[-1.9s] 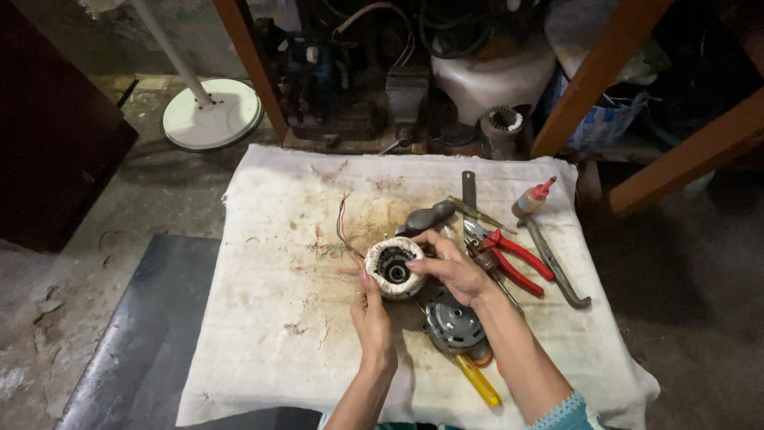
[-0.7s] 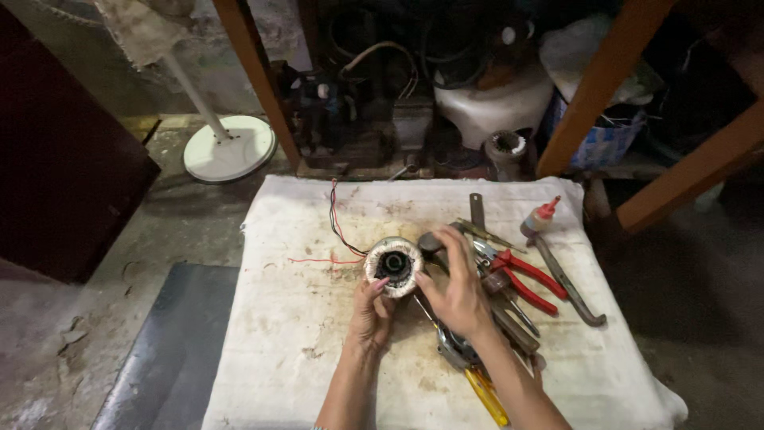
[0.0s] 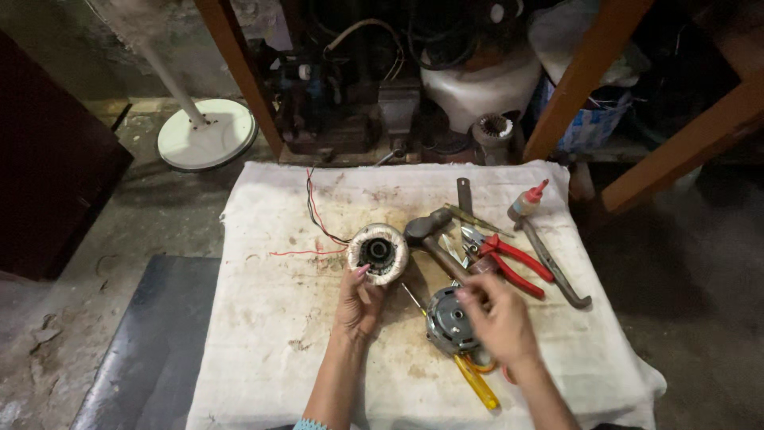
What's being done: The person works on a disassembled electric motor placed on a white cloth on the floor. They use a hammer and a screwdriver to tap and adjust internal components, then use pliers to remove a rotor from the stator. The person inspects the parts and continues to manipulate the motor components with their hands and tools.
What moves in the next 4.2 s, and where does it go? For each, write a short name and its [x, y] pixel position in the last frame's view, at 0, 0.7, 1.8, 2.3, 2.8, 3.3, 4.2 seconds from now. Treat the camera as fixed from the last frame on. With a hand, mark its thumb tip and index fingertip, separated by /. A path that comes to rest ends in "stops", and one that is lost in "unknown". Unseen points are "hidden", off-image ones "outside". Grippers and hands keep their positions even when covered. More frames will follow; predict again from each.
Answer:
yellow-handled screwdriver: [469, 374] hidden [416, 284] [397, 277] [389, 282] [510, 281] [460, 289]
left hand: [364, 268]/[363, 246] [377, 270]/[369, 240] [386, 277]/[371, 240] [389, 276]/[381, 244] [384, 275]/[383, 254] [370, 274]/[365, 247] [370, 273]/[362, 243]
right hand: [461, 295]/[464, 287] [448, 393]/[447, 359] [418, 294]/[421, 282] [395, 312]/[399, 295] [380, 317]/[381, 295] [518, 302]/[518, 277] [504, 298]/[508, 291]

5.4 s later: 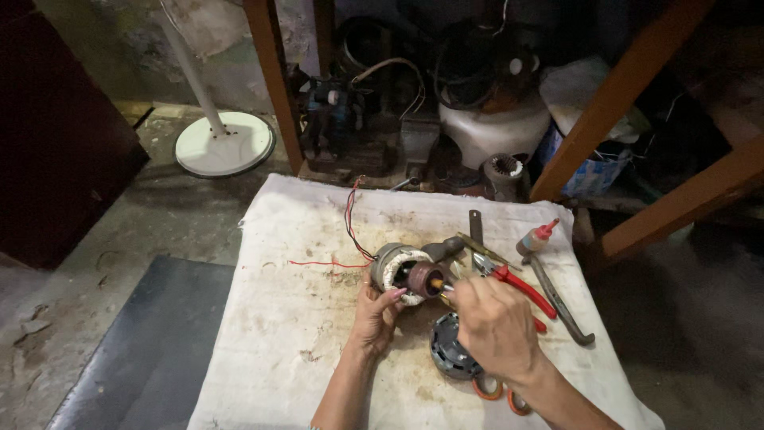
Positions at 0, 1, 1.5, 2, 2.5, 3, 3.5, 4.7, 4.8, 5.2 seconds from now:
brown rotor with steel shaft: [425, 279] [405, 274] [404, 278] [405, 278] [409, 279] [411, 281] [414, 284] stops
left hand: [404, 290]/[386, 255] [398, 288]/[383, 257] [398, 292]/[382, 259] [400, 295]/[381, 257] [403, 297]/[384, 258] [406, 301]/[387, 258] [406, 302]/[387, 259] [407, 305]/[389, 263] [407, 305]/[389, 264] [389, 286]/[384, 267]
right hand: [453, 296]/[463, 300] [434, 300]/[430, 284] [430, 306]/[429, 292] [431, 302]/[430, 285] [434, 301]/[441, 302] [424, 290]/[440, 301] [426, 292]/[440, 301] [435, 310]/[436, 303] stops

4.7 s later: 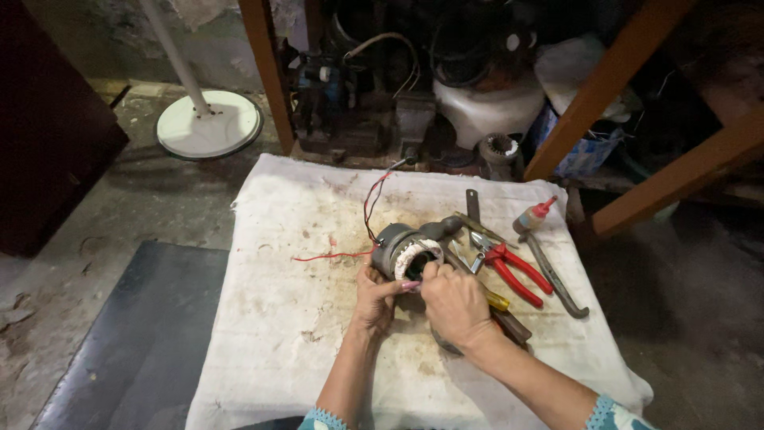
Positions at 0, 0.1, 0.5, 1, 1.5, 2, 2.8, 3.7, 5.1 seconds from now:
motor stator with white windings and wires: [406, 254] [405, 257] [402, 257] [396, 260] [394, 261] [391, 259] [394, 260] [393, 258] [384, 257]
brown rotor with steel shaft: [418, 265] [417, 266] [413, 266] [407, 266] [407, 267] [406, 265] [415, 265] [413, 262] [387, 255]
left hand: [408, 283]/[389, 242] [408, 283]/[389, 242] [389, 265]/[382, 246] [374, 261]/[383, 246] [374, 260]/[387, 248] [374, 260]/[387, 247] [377, 262]/[386, 250] [373, 258]/[386, 246] [350, 256]/[380, 242]
right hand: [435, 287]/[436, 280] [434, 283]/[436, 277] [438, 282]/[436, 276] [430, 280]/[430, 276] [421, 278]/[424, 273] [428, 281]/[427, 274] [443, 286]/[443, 280] [434, 276]/[437, 267] [482, 295]/[489, 278]

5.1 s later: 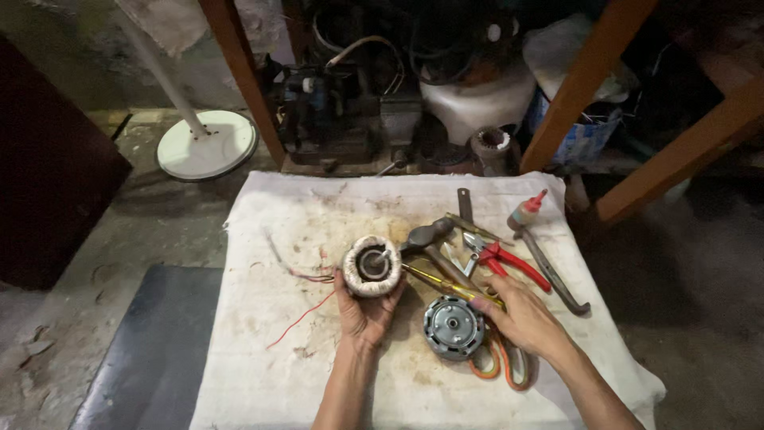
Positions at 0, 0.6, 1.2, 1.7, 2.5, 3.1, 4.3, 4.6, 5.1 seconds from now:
red-handled pliers: [499, 256] [494, 257] [425, 280] [413, 280] [422, 276] [395, 289] [444, 262] [443, 266] [432, 258]
right hand: [473, 299]/[482, 280] [488, 281]/[505, 240] [431, 287]/[420, 282] [419, 290]/[408, 288] [426, 287]/[416, 276] [400, 314]/[415, 274] [453, 271]/[437, 268] [446, 274]/[435, 276] [437, 273]/[429, 263]

